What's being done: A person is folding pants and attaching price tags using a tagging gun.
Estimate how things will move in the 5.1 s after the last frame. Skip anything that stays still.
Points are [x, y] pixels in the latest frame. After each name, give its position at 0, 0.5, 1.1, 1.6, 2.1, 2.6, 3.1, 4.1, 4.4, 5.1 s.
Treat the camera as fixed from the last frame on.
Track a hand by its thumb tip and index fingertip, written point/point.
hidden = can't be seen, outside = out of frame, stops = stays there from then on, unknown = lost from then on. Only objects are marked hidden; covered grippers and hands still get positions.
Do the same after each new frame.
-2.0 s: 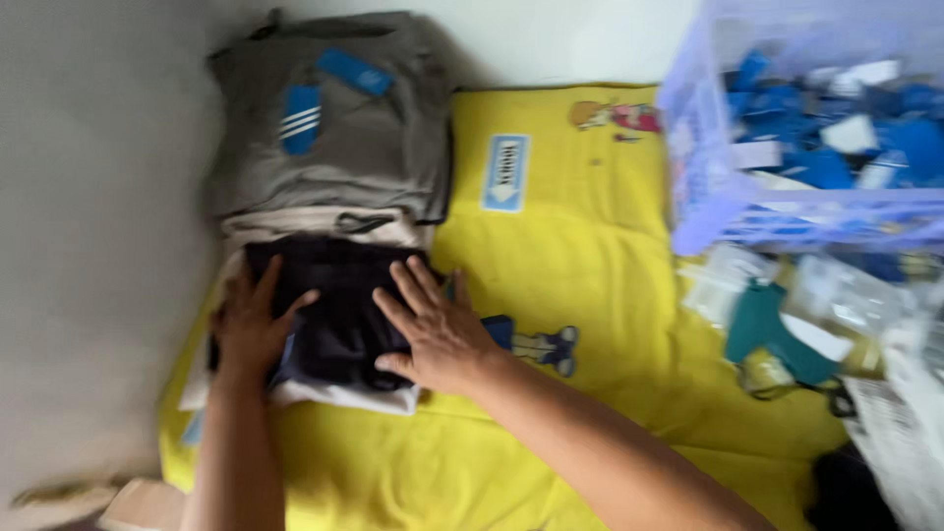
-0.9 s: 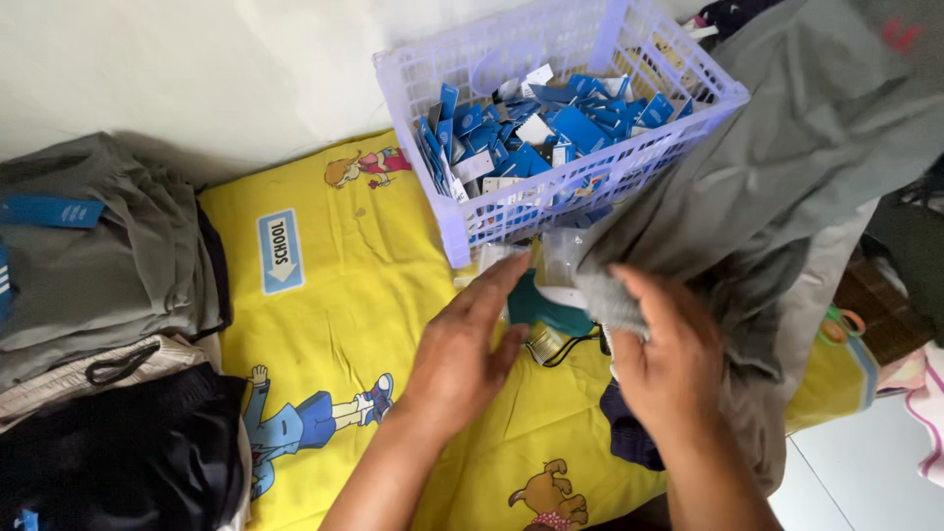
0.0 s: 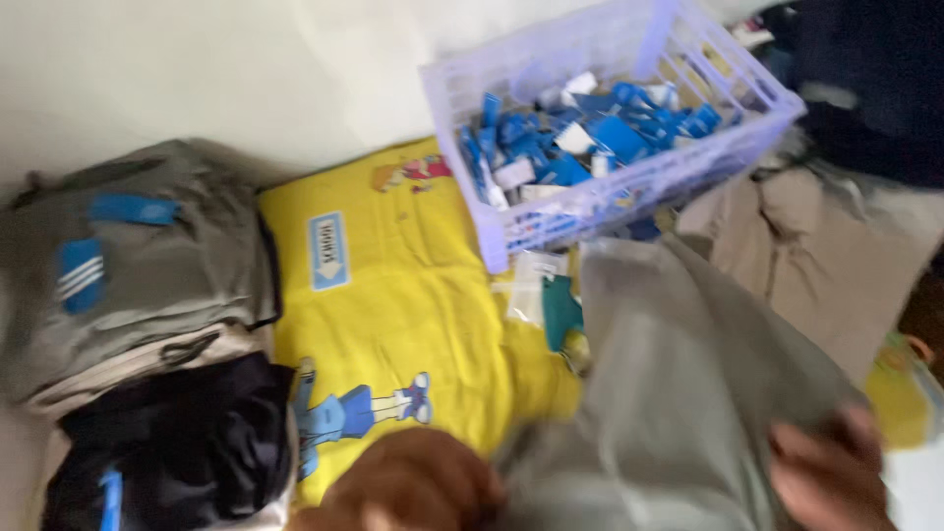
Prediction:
gray shorts with elastic waistband: [679, 406] [355, 396] [349, 333] [406, 391] [383, 331] [417, 372] [418, 366] stops
left hand: outside [287, 414]/[274, 393] [302, 429]/[315, 404] [333, 481]/[350, 452] [344, 398]/[331, 377] [346, 434]/[292, 395] [405, 375]/[382, 363] [377, 371]/[387, 354] [381, 365]/[385, 344] [403, 357]/[400, 348]
right hand: outside/[743, 481] [401, 326]/[353, 293] [502, 380]/[444, 365] [538, 368]/[521, 344] [466, 348]/[470, 287] [523, 412]/[516, 361] [423, 356]/[430, 347] [423, 348]/[416, 343] [419, 355]/[412, 343] [416, 347]/[416, 339]

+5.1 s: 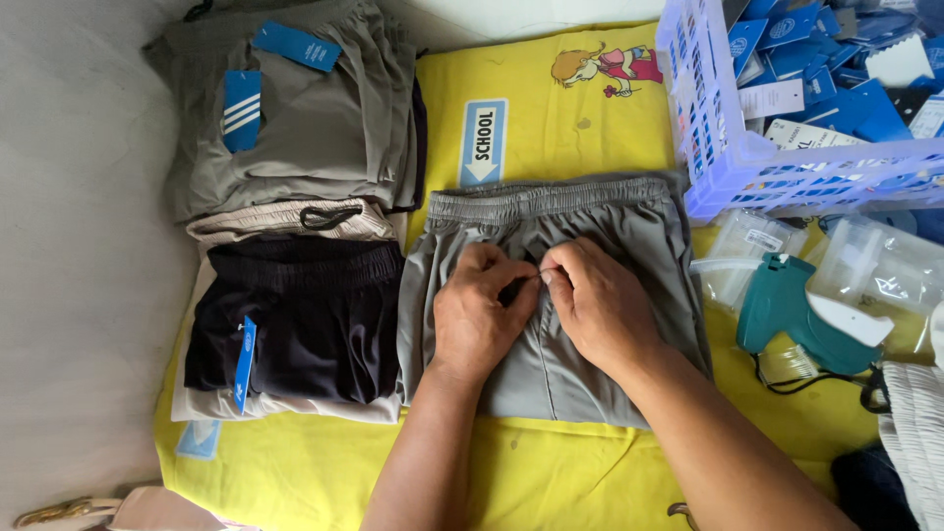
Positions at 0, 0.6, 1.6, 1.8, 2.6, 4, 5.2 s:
teal tagging gun: [801, 314] [801, 314] [801, 314] [801, 314] [801, 314] [751, 300] [569, 324]
white CMC price tag: hidden hidden hidden [755, 108] [547, 294] [549, 297] [536, 278]
left hand: [536, 289]/[534, 277] [537, 296]/[533, 286] [530, 285]/[535, 281] [529, 282]/[532, 280] [514, 281]/[527, 270] [528, 289]/[528, 281] [527, 293]/[529, 275]
right hand: [550, 279]/[552, 270] [561, 287]/[561, 277] [781, 156]/[751, 162] [769, 135]/[764, 125] [548, 296]/[544, 291] [749, 356]/[778, 256] [606, 343]/[571, 300]

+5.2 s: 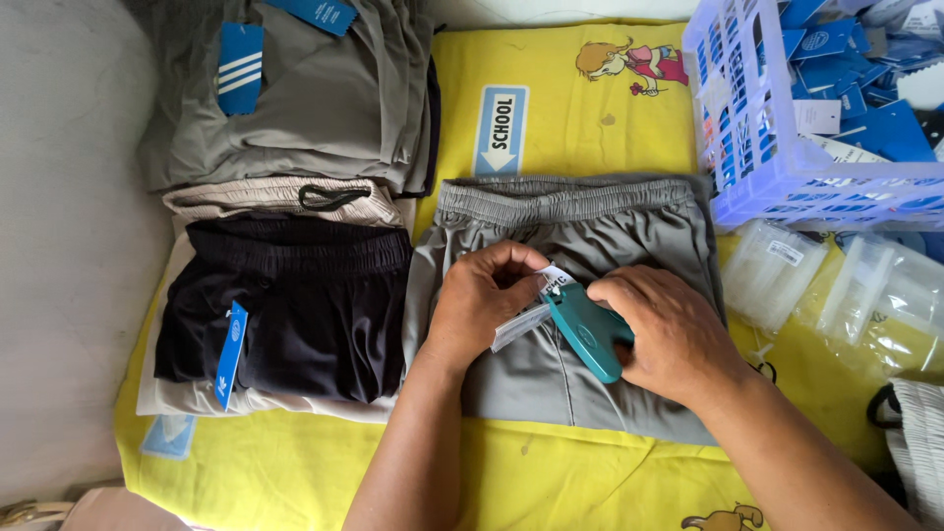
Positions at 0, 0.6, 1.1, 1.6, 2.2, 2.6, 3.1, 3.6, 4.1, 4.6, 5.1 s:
gray shorts with elastic waistband: [565, 310] [567, 308] [566, 304] [569, 305] [568, 305] [569, 306] [569, 307] [568, 306] [574, 311] [578, 305] [590, 315]
teal tagging gun: [587, 327] [587, 325] [587, 324] [593, 327] [594, 331] [600, 325] [599, 336] [606, 330] [750, 325] [815, 331] [837, 336]
white CMC price tag: [556, 277] [554, 277] [555, 280] [560, 278] [565, 282] [563, 281] [566, 286] [565, 279] [579, 291] [272, 275] [272, 275]
left hand: [545, 293]/[548, 274] [549, 299]/[553, 278] [544, 303]/[564, 280] [550, 280]/[560, 276] [562, 303]/[564, 286] [557, 299]/[557, 284] [559, 312]/[563, 293] [562, 330]/[558, 266] [553, 297]/[557, 280] [476, 289]/[427, 254] [499, 295]/[498, 250]
right hand: [621, 349]/[591, 303] [615, 338]/[588, 300] [617, 328]/[591, 295] [614, 324]/[598, 296] [609, 319]/[590, 301] [600, 313]/[591, 292] [606, 319]/[602, 316] [612, 314]/[602, 304] [795, 351]/[766, 298] [794, 343]/[812, 291] [671, 330]/[713, 263]

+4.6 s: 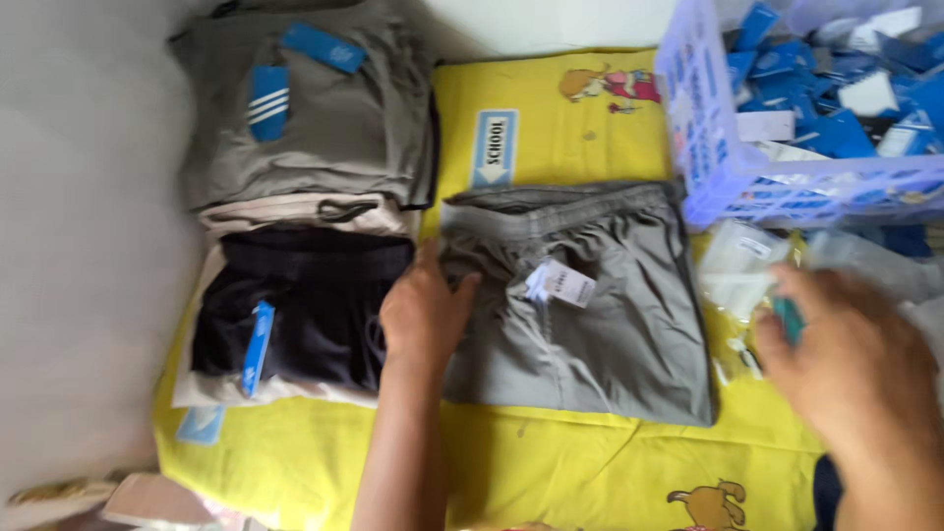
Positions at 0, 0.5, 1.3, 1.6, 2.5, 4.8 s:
gray shorts with elastic waistband: [572, 302] [577, 307] [303, 299] [298, 310] stops
beige shorts with elastic waistband: [867, 404] [867, 404] [867, 404] [867, 404] [867, 404] [406, 321]
teal tagging gun: [786, 317] [811, 332] stops
left hand: [477, 288]/[433, 258] [493, 285]/[495, 249] [196, 264]/[142, 229] [256, 258]/[222, 220] [271, 262]/[257, 256] [189, 389]/[250, 326]
right hand: [763, 326]/[778, 278] [652, 317]/[688, 256] [380, 320]/[389, 267] [330, 314]/[318, 254] [520, 358]/[528, 345] [680, 162]/[638, 146]

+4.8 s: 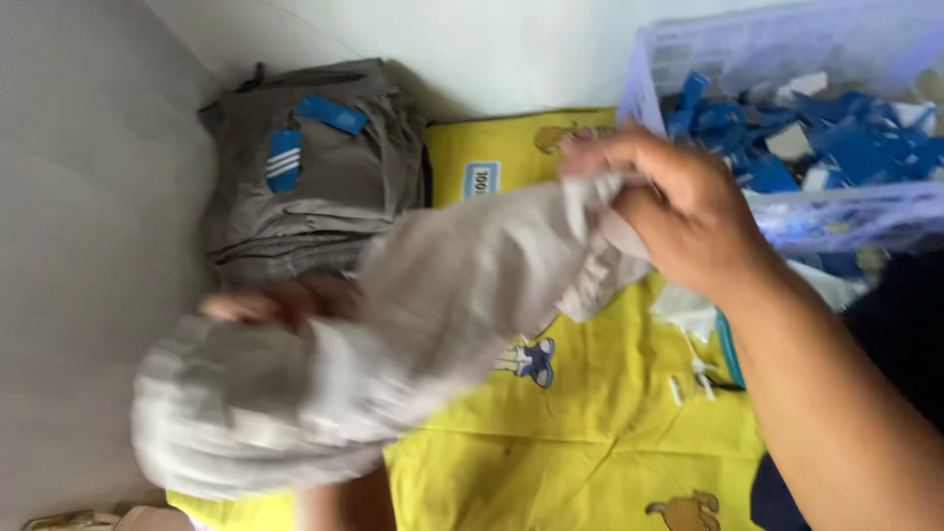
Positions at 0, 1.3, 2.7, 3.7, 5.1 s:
beige shorts with elastic waistband: [398, 324] [505, 289] [529, 296] stops
left hand: [222, 380]/[271, 331] [413, 371]/[422, 345] [452, 353]/[420, 296] [475, 292]/[473, 284] [499, 295]/[501, 301]
right hand: [614, 192]/[578, 181] [564, 463]/[542, 375] [634, 337]/[619, 289] [509, 296]/[507, 287] [509, 289]/[508, 282]

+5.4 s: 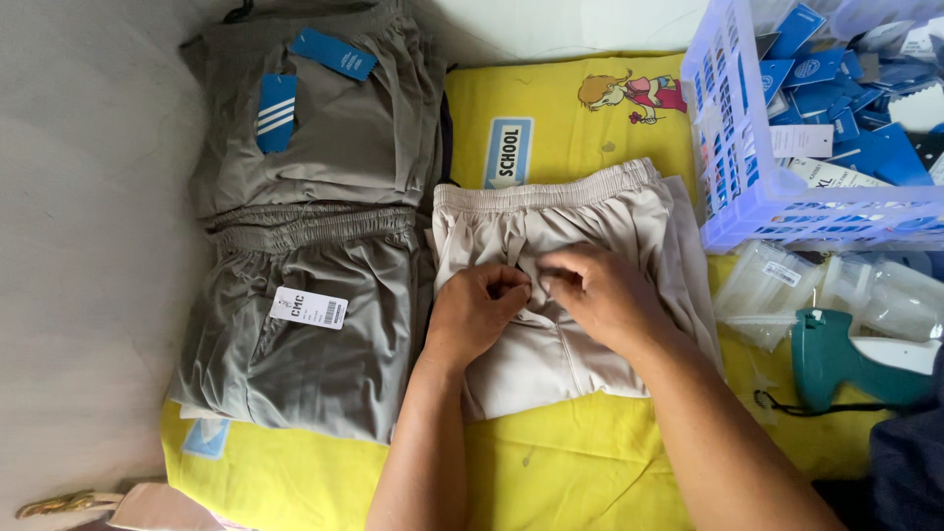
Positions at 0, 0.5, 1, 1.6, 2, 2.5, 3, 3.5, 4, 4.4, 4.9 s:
long white XL tag: [835, 174] [835, 174] [835, 174] [835, 174] [835, 174] [835, 174] [835, 174] [835, 174] [811, 176] [871, 137] [564, 297]
left hand: [532, 298]/[527, 292] [530, 295]/[530, 288] [520, 272]/[522, 277] [528, 287]/[526, 277] [522, 282]/[522, 272] [519, 278]/[521, 268] [523, 275]/[520, 266] [527, 275]/[531, 265] [525, 286]/[535, 268] [523, 268]/[527, 252] [529, 270]/[531, 262]
right hand: [548, 284]/[541, 272] [542, 294]/[541, 286] [539, 293]/[535, 286] [547, 289]/[542, 282] [544, 288]/[544, 279] [544, 290]/[546, 279] [540, 275]/[540, 262] [697, 214]/[678, 208] [835, 208]/[852, 189] [876, 142]/[890, 132] [572, 290]/[565, 294]

